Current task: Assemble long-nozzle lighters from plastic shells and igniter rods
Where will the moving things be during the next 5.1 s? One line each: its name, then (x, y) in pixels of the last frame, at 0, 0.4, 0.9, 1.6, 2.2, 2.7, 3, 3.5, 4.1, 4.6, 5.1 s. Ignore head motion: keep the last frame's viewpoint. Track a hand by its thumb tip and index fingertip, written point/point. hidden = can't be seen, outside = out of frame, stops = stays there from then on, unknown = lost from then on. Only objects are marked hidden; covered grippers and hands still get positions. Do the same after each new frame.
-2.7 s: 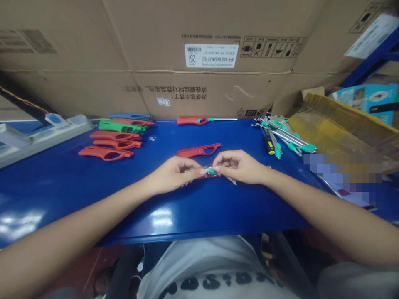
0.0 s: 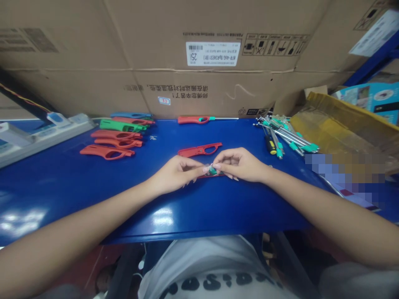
left hand: (211, 170)/(212, 171) (212, 174)/(213, 177) (212, 171)/(211, 174) (210, 172)/(209, 173) (203, 178)/(197, 177) (200, 177)/(201, 179) (200, 177)/(200, 178) (197, 174)/(195, 181) (197, 178)/(197, 177) (197, 181)/(196, 177) (194, 179)/(198, 178)

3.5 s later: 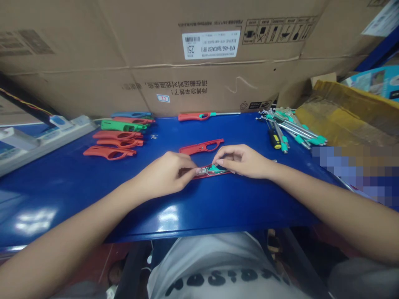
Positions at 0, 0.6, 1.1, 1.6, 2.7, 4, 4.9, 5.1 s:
red plastic shell half: (201, 147) (201, 147) (201, 147) (201, 147) (201, 147) (212, 148) (207, 169) (207, 169)
left hand: (199, 171)/(197, 178) (199, 176)/(199, 175) (199, 179)/(198, 174) (196, 176)/(201, 175) (204, 177)/(214, 176) (204, 175)/(215, 172) (198, 179)/(202, 171) (198, 178)/(202, 170)
right hand: (214, 164)/(215, 165) (214, 166)/(215, 167) (215, 165)/(215, 167) (215, 164)/(214, 165) (225, 173)/(221, 172) (227, 153)/(228, 152) (217, 176)/(210, 165) (217, 175)/(211, 164)

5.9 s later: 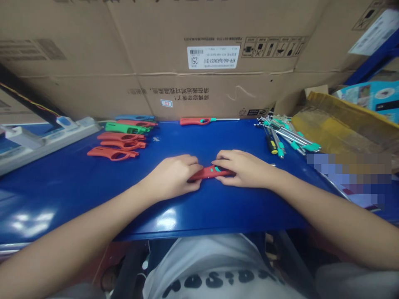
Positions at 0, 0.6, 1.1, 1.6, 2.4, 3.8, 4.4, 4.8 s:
red lighter body with igniter rod: (213, 174) (211, 165) (212, 166) (213, 176) (213, 168) (210, 166) (209, 170) (209, 171)
left hand: (198, 179)/(198, 175) (202, 168)/(199, 168) (204, 174)/(205, 159) (209, 183)/(199, 182) (206, 172)/(206, 167) (201, 167)/(204, 164) (203, 168)/(204, 173) (203, 169)/(205, 174)
right hand: (218, 178)/(212, 167) (220, 168)/(220, 165) (225, 160)/(229, 164) (216, 178)/(218, 178) (217, 170)/(222, 171) (227, 164)/(223, 164) (225, 169)/(223, 172) (224, 170)/(224, 174)

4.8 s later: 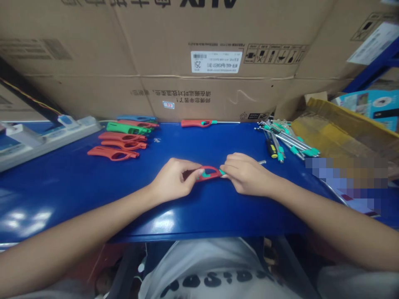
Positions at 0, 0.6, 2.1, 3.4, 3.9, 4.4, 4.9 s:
red lighter body with igniter rod: (209, 174) (210, 166) (210, 166) (217, 170) (213, 170) (221, 176) (225, 178)
red plastic shell half: (207, 173) (205, 165) (207, 165) (213, 168) (209, 168) (218, 174) (222, 177)
black and yellow screwdriver: (271, 145) (271, 145) (271, 145) (236, 119) (179, 129) (208, 119) (230, 135)
small metal screw: hidden hidden hidden hidden (154, 140) (180, 131) (203, 160)
left hand: (204, 171)/(205, 176) (203, 171)/(206, 160) (201, 171)/(202, 166) (200, 175)/(205, 167) (202, 177)/(205, 167) (211, 185)/(214, 172) (209, 172)/(209, 157)
right hand: (224, 173)/(224, 177) (225, 166)/(223, 164) (222, 167)/(222, 165) (234, 125)/(233, 123) (178, 130)/(181, 129) (223, 109)/(226, 117) (245, 109)/(238, 124)

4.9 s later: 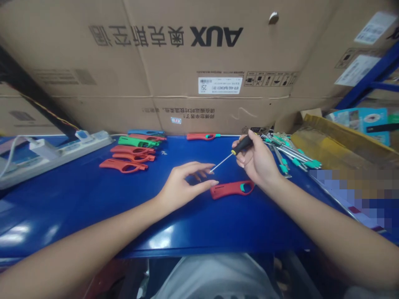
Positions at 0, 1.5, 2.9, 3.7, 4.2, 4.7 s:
red lighter body with igniter rod: (233, 189) (229, 190) (225, 191) (228, 190) (228, 191) (223, 191)
red plastic shell half: (229, 189) (227, 188) (223, 189) (226, 189) (226, 189) (221, 190)
black and yellow screwdriver: (238, 149) (233, 162) (225, 163) (231, 167) (221, 168) (229, 165)
small metal screw: (211, 172) (218, 192) hidden hidden hidden hidden
left hand: (217, 184)/(216, 169) (222, 199)/(220, 199) (218, 200)/(223, 189) (220, 200)/(226, 187) (219, 200)/(226, 188) (219, 199)/(223, 192)
right hand: (248, 126)/(243, 139) (224, 172)/(226, 144) (217, 171)/(214, 147) (222, 170)/(215, 151) (226, 168)/(210, 153) (219, 172)/(206, 158)

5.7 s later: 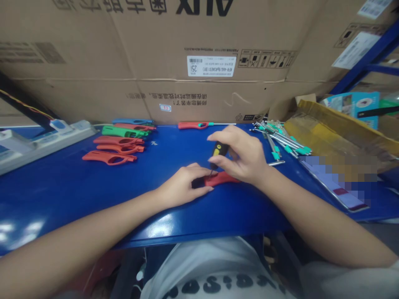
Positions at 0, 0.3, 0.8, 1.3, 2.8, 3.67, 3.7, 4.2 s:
red lighter body with igniter rod: (220, 179) (220, 180) (222, 178) (221, 179) (211, 180) (199, 151) (198, 147) (197, 130)
red plastic shell half: (218, 178) (218, 179) (219, 177) (219, 177) (210, 179) (196, 150) (195, 146) (194, 130)
black and yellow screwdriver: (218, 154) (220, 155) (216, 151) (219, 152) (216, 158) (258, 129) (255, 134) (251, 142)
left hand: (212, 189)/(219, 175) (212, 189)/(217, 179) (212, 189)/(219, 176) (213, 190)/(218, 177) (212, 188)/(214, 180) (188, 155)/(189, 150) (188, 152)/(188, 147) (190, 134)/(189, 130)
right hand: (209, 157)/(203, 140) (206, 162)/(202, 144) (224, 147)/(204, 133) (210, 158)/(204, 142) (212, 154)/(201, 146) (253, 132)/(247, 131) (252, 134)/(246, 133) (248, 147)/(246, 143)

